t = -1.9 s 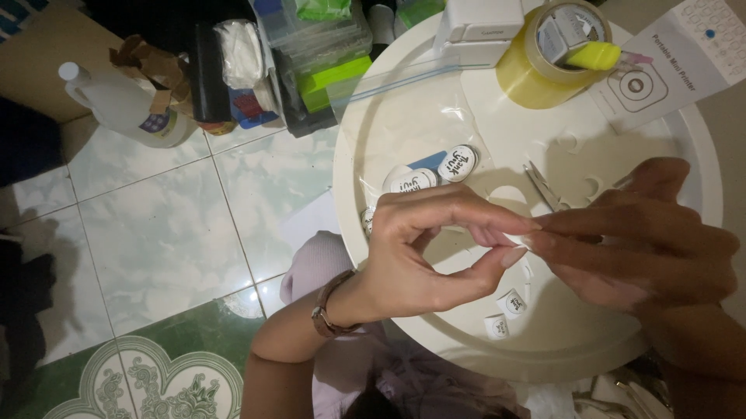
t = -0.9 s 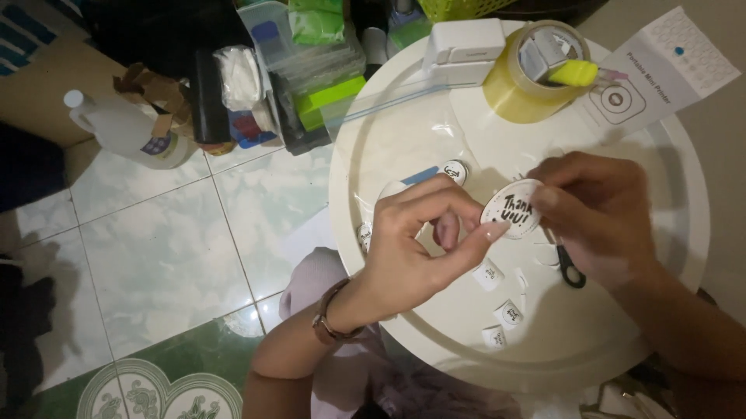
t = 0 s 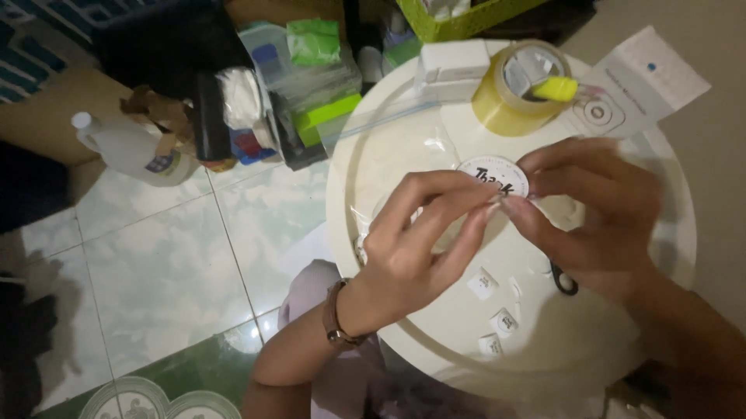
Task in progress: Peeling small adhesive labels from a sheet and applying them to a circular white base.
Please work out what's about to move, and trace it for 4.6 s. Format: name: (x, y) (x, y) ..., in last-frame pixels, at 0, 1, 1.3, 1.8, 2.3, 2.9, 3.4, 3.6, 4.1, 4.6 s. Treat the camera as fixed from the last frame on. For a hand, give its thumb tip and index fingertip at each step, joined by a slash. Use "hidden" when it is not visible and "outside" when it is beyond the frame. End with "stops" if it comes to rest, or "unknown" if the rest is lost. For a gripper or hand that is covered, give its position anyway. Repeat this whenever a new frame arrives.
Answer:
round white "Thank you!" sticker: (493, 184) (550, 165) (531, 186) (525, 189) (544, 182) (536, 197) stops
left hand: (487, 209)/(489, 188) (533, 185)/(530, 164) (531, 186)/(528, 173) (530, 187)/(529, 177) (529, 193)/(538, 177) (524, 213)/(532, 187) stops
right hand: (504, 192)/(519, 194) (556, 182)/(593, 147) (552, 185)/(579, 181) (545, 185)/(564, 179) (569, 184)/(567, 204) (580, 195)/(557, 199) (577, 207)/(553, 209) (572, 207)/(552, 210) (567, 202)/(552, 209) (570, 208)/(551, 208)

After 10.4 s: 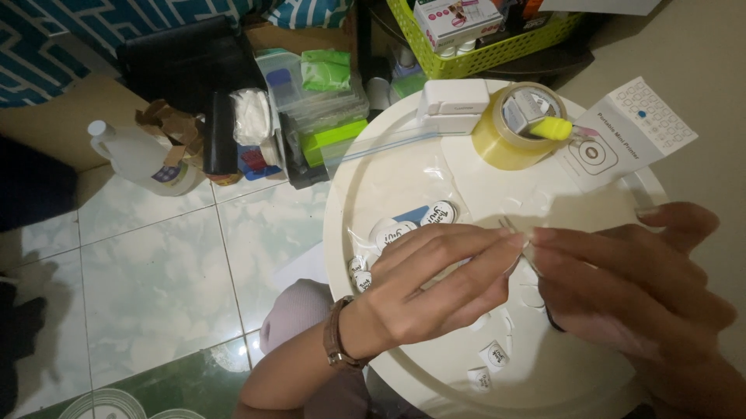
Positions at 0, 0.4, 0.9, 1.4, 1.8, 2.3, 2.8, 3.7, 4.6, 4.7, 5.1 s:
round white "Thank you!" sticker: (520, 253) (518, 253) (521, 248) (520, 246) (488, 245) (481, 236) (476, 241) (473, 248) (471, 254) (471, 253) (468, 248)
left hand: (508, 266)/(514, 248) (508, 263)/(511, 245) (506, 266)/(514, 246) (504, 267)/(514, 245) (502, 244)/(510, 229) (498, 229)/(490, 231) (493, 232)/(486, 237) (489, 239)/(480, 243) (483, 239)/(481, 249) (484, 238)/(479, 249) (483, 236)/(474, 245)
right hand: (553, 248)/(543, 262) (552, 253)/(536, 264) (563, 248)/(534, 271) (553, 262)/(528, 267) (509, 230)/(522, 223) (527, 236)/(528, 232) (519, 237)/(521, 226) (515, 241)/(513, 231) (504, 241)/(510, 234) (506, 239)/(511, 236) (507, 239)/(509, 231)

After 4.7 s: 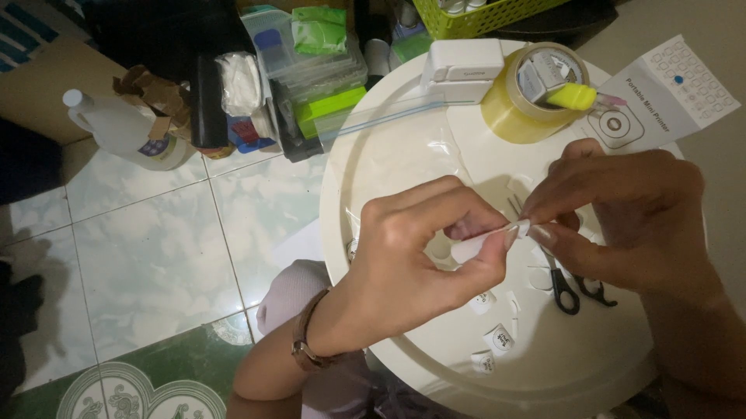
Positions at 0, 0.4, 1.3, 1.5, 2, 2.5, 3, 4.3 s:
round white "Thank you!" sticker: (485, 242) (481, 237) (477, 221) (474, 219) (474, 222) (477, 222) stops
left hand: (503, 228)/(497, 240) (503, 226)/(492, 236) (512, 218)/(509, 216) (512, 217)/(505, 216) (511, 217)/(505, 217) (507, 217)/(502, 217) (509, 222)/(500, 224) (508, 225)/(492, 225)
right hand: (525, 225)/(532, 222) (526, 224)/(529, 216) (524, 216)/(531, 212) (521, 215)/(529, 209) (523, 217)/(526, 207) (526, 210)/(532, 206) (522, 212)/(532, 214) (522, 211)/(531, 218)

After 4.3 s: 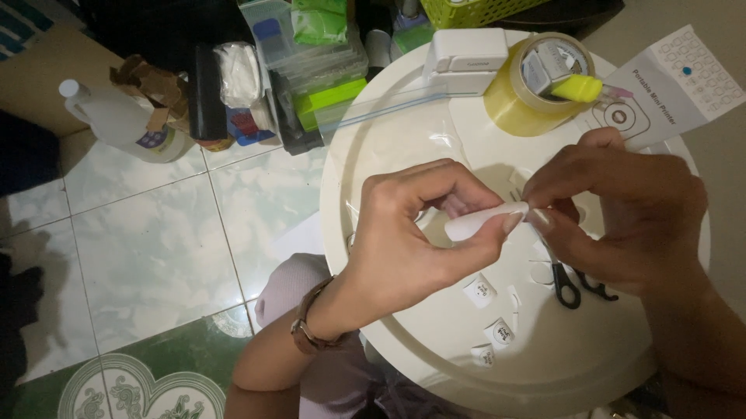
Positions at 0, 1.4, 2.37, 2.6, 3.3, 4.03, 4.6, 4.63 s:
left hand: (512, 218)/(497, 218) (514, 233)/(498, 229) (511, 236)/(495, 239) (503, 230)/(486, 233) (506, 225)/(491, 224) (508, 233)/(491, 237) (511, 237)/(496, 233) (510, 237)/(497, 232)
right hand: (527, 204)/(535, 212) (519, 226)/(530, 223) (522, 238)/(529, 224) (516, 231)/(528, 225) (516, 220)/(527, 215) (521, 233)/(530, 222) (519, 226)/(531, 228) (518, 226)/(531, 229)

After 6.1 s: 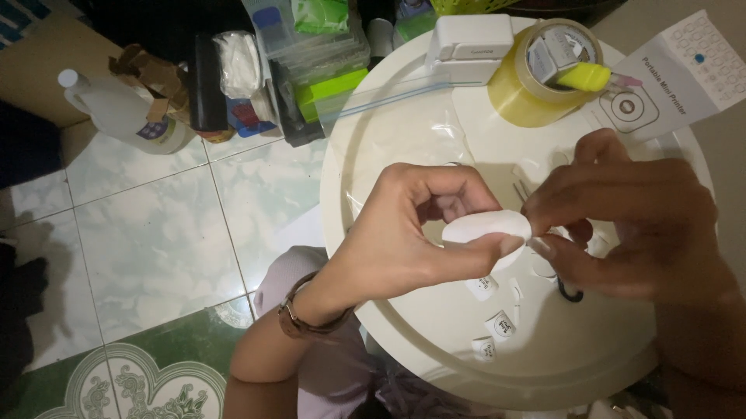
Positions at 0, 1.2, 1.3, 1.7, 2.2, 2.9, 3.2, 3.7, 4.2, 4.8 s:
round white "Thank you!" sticker: (486, 229) (482, 223) (483, 223) (480, 223) (479, 225) (482, 226) (486, 202) (527, 197) (492, 191) (468, 186)
left hand: (516, 245)/(501, 241) (508, 228)/(494, 232) (509, 232)/(496, 230) (506, 227)/(486, 231) (507, 228)/(491, 231) (509, 232)/(495, 235) (515, 209)/(491, 136) (525, 195)/(526, 172) (442, 144)/(447, 128) (414, 162)/(410, 160)
right hand: (528, 234)/(539, 231) (522, 226)/(532, 217) (525, 227)/(533, 216) (522, 227)/(532, 218) (523, 229)/(528, 221) (523, 231)/(530, 220) (523, 200)/(536, 205) (540, 174)/(544, 174) (564, 93)/(572, 87) (454, 204)/(438, 159)

